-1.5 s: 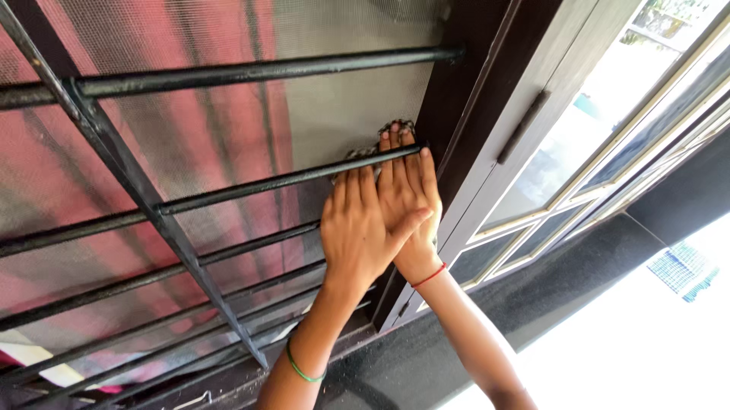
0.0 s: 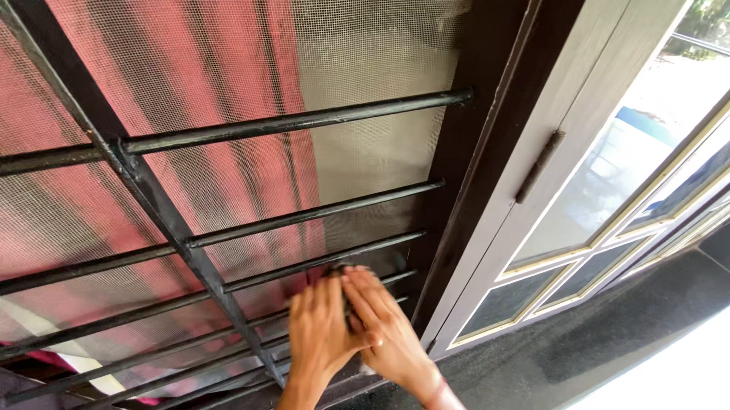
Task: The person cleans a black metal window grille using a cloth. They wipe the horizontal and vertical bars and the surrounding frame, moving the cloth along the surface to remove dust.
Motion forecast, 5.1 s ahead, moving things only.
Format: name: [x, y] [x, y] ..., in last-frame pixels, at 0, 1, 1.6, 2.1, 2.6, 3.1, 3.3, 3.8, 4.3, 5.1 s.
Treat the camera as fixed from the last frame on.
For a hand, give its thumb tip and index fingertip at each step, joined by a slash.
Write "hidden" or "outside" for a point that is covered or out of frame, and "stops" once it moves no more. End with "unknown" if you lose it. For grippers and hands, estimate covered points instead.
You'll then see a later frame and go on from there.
grey checkered cloth: [342, 273] [360, 264] [308, 288] [402, 255] [340, 272] [323, 268] [337, 285] [373, 332] [223, 246] [259, 335]
left hand: [390, 338]/[341, 268] [410, 343]/[365, 267] [347, 345]/[289, 283] [445, 314]/[395, 257] [381, 310]/[332, 287] [364, 326]/[321, 282] [422, 307]/[383, 258] [381, 364]/[359, 322] [210, 286]/[189, 266] [248, 368]/[245, 351]
right hand: [354, 320]/[347, 279] [360, 289]/[372, 260] [295, 313]/[303, 280] [402, 282]/[409, 249] [329, 302]/[349, 265] [331, 289]/[329, 267] [387, 277]/[391, 251] [363, 342]/[375, 306] [249, 279]/[237, 247] [266, 362]/[255, 335]

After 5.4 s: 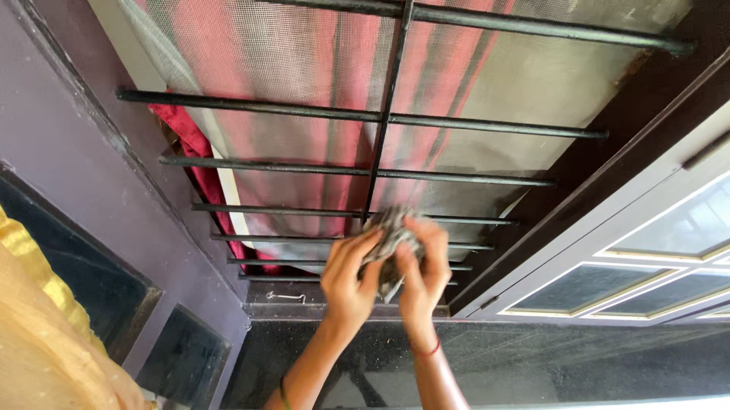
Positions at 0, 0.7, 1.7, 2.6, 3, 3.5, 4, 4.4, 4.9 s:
grey checkered cloth: [391, 241] [369, 184] [376, 119] [364, 97] [368, 133] [484, 161] [511, 245] [473, 186] [439, 207]
left hand: [377, 249]/[374, 231] [350, 206]/[346, 208] [365, 151]/[346, 155] [353, 147]/[332, 153] [366, 178]/[350, 186] [478, 204]/[475, 197] [503, 244]/[499, 234] [483, 161]/[474, 149] [444, 234]/[433, 225]
right hand: [401, 243]/[406, 222] [373, 182]/[408, 159] [376, 131]/[412, 100] [358, 110]/[400, 63] [369, 151]/[396, 113] [506, 151]/[512, 122] [534, 234]/[544, 207] [502, 175]/[515, 154] [464, 190]/[474, 177]

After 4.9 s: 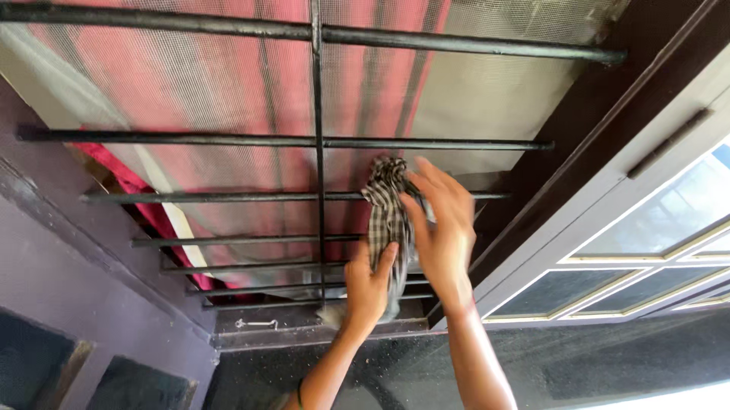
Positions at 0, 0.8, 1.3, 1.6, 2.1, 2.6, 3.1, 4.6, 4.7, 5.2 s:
grey checkered cloth: [388, 222] [392, 308] [388, 228] [406, 191] [422, 196] [475, 201] [452, 250] [342, 195] [329, 226] [262, 130]
left hand: [397, 249]/[387, 239] [407, 323]/[406, 309] [375, 251]/[360, 212] [401, 229]/[399, 204] [386, 217]/[384, 188] [467, 229]/[474, 198] [455, 202]/[456, 190] [327, 259]/[329, 221] [312, 274]/[312, 241] [259, 168]/[237, 150]
right hand: [409, 204]/[416, 189] [426, 300]/[419, 302] [410, 220]/[408, 207] [411, 214]/[417, 190] [396, 216]/[414, 190] [457, 220]/[489, 199] [474, 200]/[472, 188] [338, 230]/[344, 205] [349, 249]/[340, 223] [265, 143]/[283, 83]

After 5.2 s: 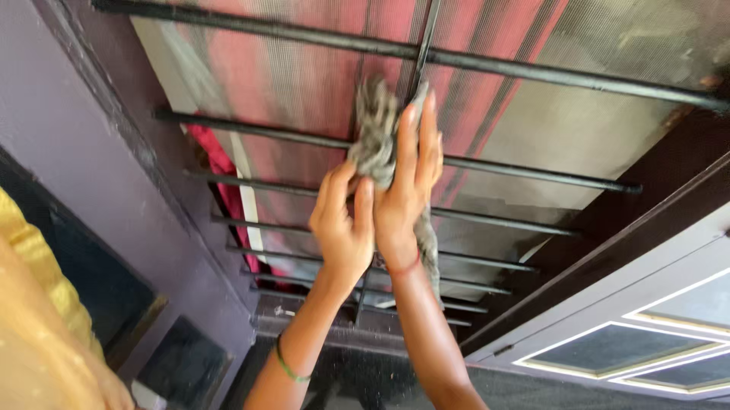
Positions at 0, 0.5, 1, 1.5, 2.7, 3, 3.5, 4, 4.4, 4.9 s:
grey checkered cloth: [380, 146] [367, 211] [363, 199] [295, 178] [241, 182] [244, 197] [350, 232] [262, 243] [330, 255] [263, 243]
left hand: [367, 177]/[352, 158] [331, 223]/[328, 206] [399, 261]/[377, 187] [336, 234]/[287, 175] [243, 192]/[210, 169] [275, 210]/[230, 192] [342, 265]/[338, 242] [290, 242]/[252, 225] [376, 280]/[352, 244] [308, 266]/[265, 249]
right hand: [378, 157]/[413, 110] [388, 200]/[411, 171] [381, 214]/[405, 206] [322, 211]/[330, 185] [227, 194]/[225, 157] [240, 222]/[222, 184] [318, 269]/[325, 240] [234, 258]/[219, 220] [327, 251]/[331, 220] [246, 261]/[258, 221]

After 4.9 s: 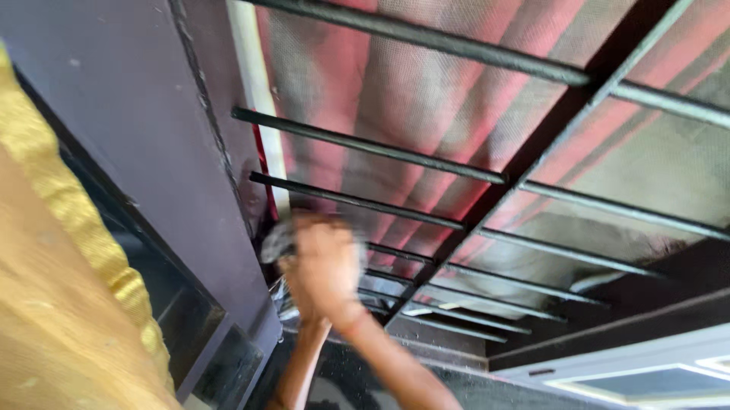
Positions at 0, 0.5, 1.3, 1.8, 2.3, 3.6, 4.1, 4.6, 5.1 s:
grey checkered cloth: [306, 241] [400, 272] [512, 289] [555, 291] [541, 291] [531, 305] [459, 303] [521, 311] [469, 295]
left hand: [345, 267]/[302, 245] [409, 308]/[391, 276] [473, 289]/[470, 268] [520, 304]/[537, 275] [527, 306]/[545, 275] [516, 334]/[535, 302] [446, 306]/[466, 282] [509, 324]/[528, 296] [441, 306]/[451, 276]
right hand: [292, 262]/[307, 220] [416, 320]/[417, 291] [497, 283]/[498, 266] [551, 310]/[564, 291] [540, 298]/[554, 281] [531, 329]/[549, 310] [472, 309]/[479, 293] [519, 325]/[540, 306] [457, 308]/[466, 284]

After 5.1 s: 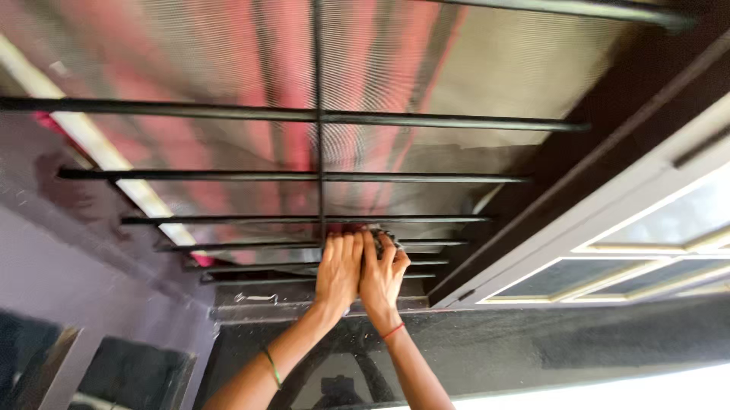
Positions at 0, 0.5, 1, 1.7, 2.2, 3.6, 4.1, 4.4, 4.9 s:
grey checkered cloth: [376, 241] [444, 240] [365, 266] [323, 246] [315, 261] [308, 233] [303, 260] [306, 186] [435, 200]
left hand: [354, 261]/[354, 228] [431, 255]/[438, 227] [342, 280]/[337, 260] [308, 244]/[305, 235] [289, 262]/[298, 253] [298, 269]/[315, 221] [295, 310]/[312, 252] [313, 275]/[292, 193] [479, 287]/[445, 213]
right hand: [368, 257]/[369, 231] [444, 256]/[457, 231] [372, 279]/[379, 255] [331, 253]/[330, 235] [323, 270]/[332, 240] [310, 242]/[322, 206] [285, 290]/[308, 252] [297, 191]/[327, 157] [459, 214]/[478, 183]

